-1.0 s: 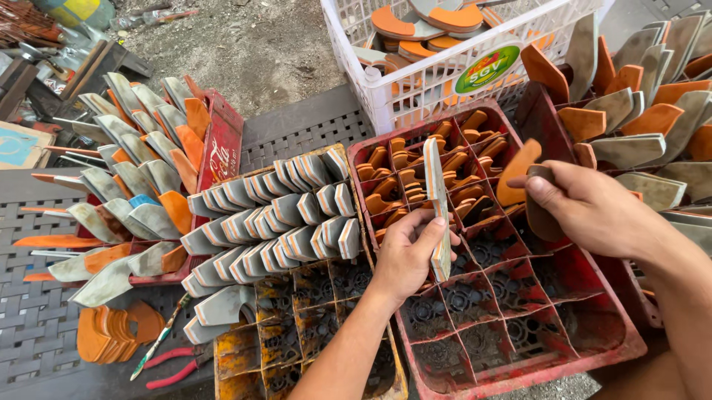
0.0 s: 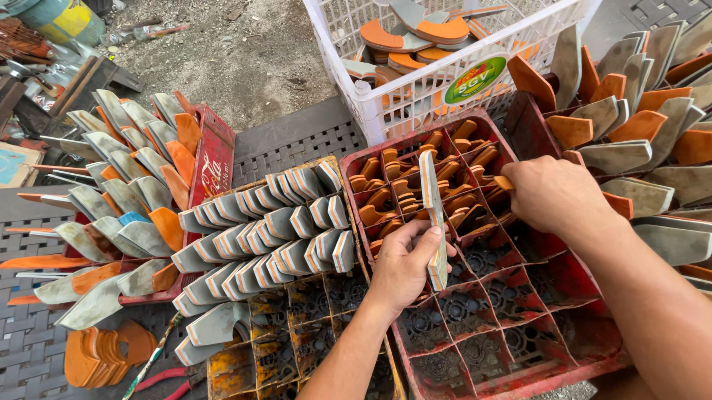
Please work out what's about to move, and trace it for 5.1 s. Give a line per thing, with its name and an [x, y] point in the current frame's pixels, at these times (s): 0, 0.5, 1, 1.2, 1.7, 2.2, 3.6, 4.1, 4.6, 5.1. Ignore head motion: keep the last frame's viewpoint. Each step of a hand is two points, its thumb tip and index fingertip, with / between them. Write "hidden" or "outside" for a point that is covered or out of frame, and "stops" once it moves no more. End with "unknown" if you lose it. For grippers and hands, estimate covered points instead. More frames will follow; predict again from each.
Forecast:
grey layered blade-shaped stack: [433, 220] [431, 218] [434, 238] [443, 237] [480, 235] [498, 212] [497, 215] [492, 219] [507, 216] [527, 211]
curved orange-brown piece: [505, 183] [502, 180] [488, 233] [464, 233] [444, 249] [468, 240] [468, 240] [466, 242] [465, 240] [485, 256]
left hand: [438, 227]/[448, 232] [437, 226]/[449, 230] [434, 246]/[459, 229] [451, 251]/[469, 240] [453, 263]/[460, 226] [470, 271]/[453, 234] [478, 262]/[462, 231] [478, 262]/[460, 240] [481, 261]/[474, 241] [487, 277]/[487, 256]
right hand: [520, 192]/[514, 184] [514, 191]/[514, 174] [481, 222]/[479, 199] [473, 216]/[473, 197] [469, 240]/[455, 229] [483, 231]/[477, 215] [478, 233]/[471, 217] [476, 237]/[467, 222] [473, 234]/[465, 209] [493, 241]/[469, 208]

